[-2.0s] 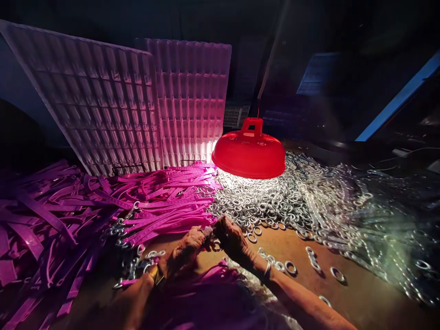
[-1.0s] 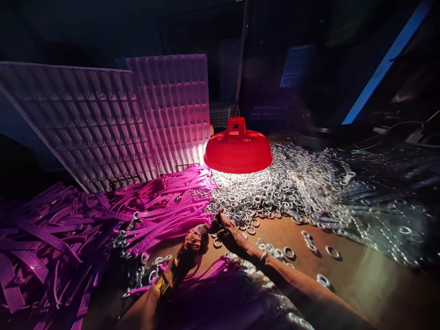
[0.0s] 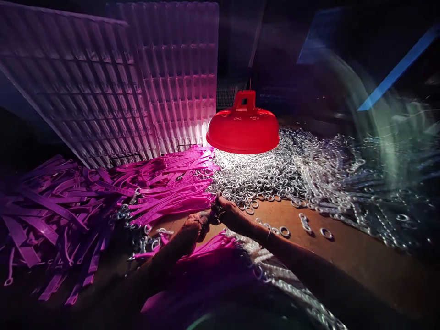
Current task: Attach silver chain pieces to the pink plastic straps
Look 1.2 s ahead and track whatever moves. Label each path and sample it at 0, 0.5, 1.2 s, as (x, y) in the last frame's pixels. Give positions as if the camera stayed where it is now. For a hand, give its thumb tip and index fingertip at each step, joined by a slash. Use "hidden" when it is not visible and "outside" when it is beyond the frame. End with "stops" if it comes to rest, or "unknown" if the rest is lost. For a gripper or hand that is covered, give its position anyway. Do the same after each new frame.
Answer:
pink plastic strap: (196, 240) (187, 300) (204, 298)
left hand: (215, 216)/(210, 225) (227, 266)/(220, 280) (227, 288)/(222, 310)
right hand: (213, 206)/(216, 210) (233, 286)/(228, 278) (236, 313)/(227, 296)

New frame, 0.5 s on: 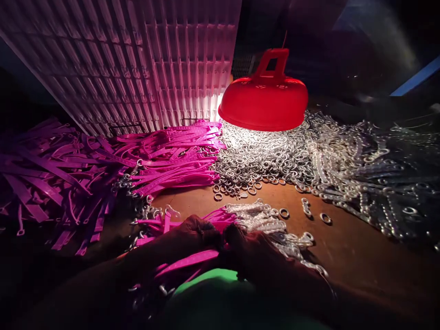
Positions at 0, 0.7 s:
pink plastic strap: (187, 262) (202, 262)
left hand: (229, 238)/(220, 249) (227, 256)/(219, 273)
right hand: (231, 255)/(226, 247) (231, 276)/(224, 262)

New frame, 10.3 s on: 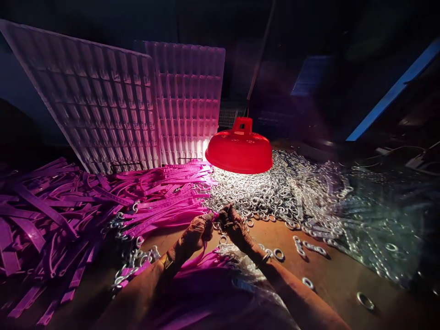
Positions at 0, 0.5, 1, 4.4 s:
pink plastic strap: (201, 251) (198, 255) (174, 318) hidden
left hand: (213, 217)/(206, 223) (218, 224)/(214, 229) (234, 279)/(229, 293) (188, 198)/(190, 198)
right hand: (219, 212)/(222, 218) (217, 215)/(222, 219) (236, 305)/(234, 287) (227, 225)/(225, 227)

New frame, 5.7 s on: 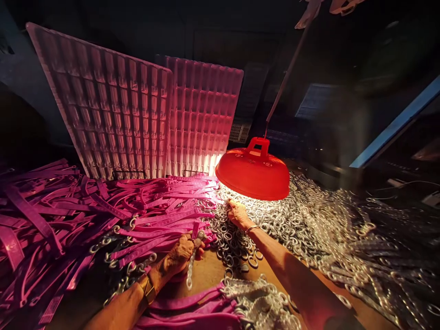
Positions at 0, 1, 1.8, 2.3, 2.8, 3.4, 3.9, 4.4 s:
pink plastic strap: (165, 244) (203, 245) (176, 271) (201, 252) (202, 266) (204, 287) (199, 290) (201, 303)
silver chain piece: (192, 264) (214, 253) (210, 260) (211, 267) (223, 243) (223, 246) (221, 248) (219, 253)
left hand: (204, 237)/(201, 239) (214, 258)/(214, 264) (213, 265)/(209, 269) (213, 248)/(211, 252) unknown
right hand: (231, 208)/(228, 208) (224, 252)/(222, 262) (221, 259)/(217, 259) (219, 229)/(220, 234) (228, 230)/(228, 236) (227, 242)/(223, 243) (221, 244)/(224, 247) (218, 245)/(223, 252)

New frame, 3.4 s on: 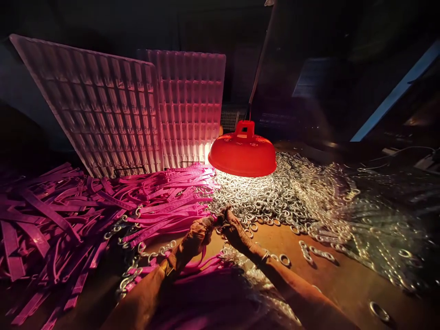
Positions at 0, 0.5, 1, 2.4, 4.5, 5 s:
pink plastic strap: (203, 253) (199, 256) (201, 264) outside hidden hidden
left hand: (215, 219)/(207, 227) (214, 226)/(207, 231) (216, 229)/(207, 236) outside (182, 208)/(182, 204) (189, 202)/(186, 198)
right hand: (221, 217)/(218, 218) (216, 220)/(219, 221) (213, 220)/(218, 225) outside unknown

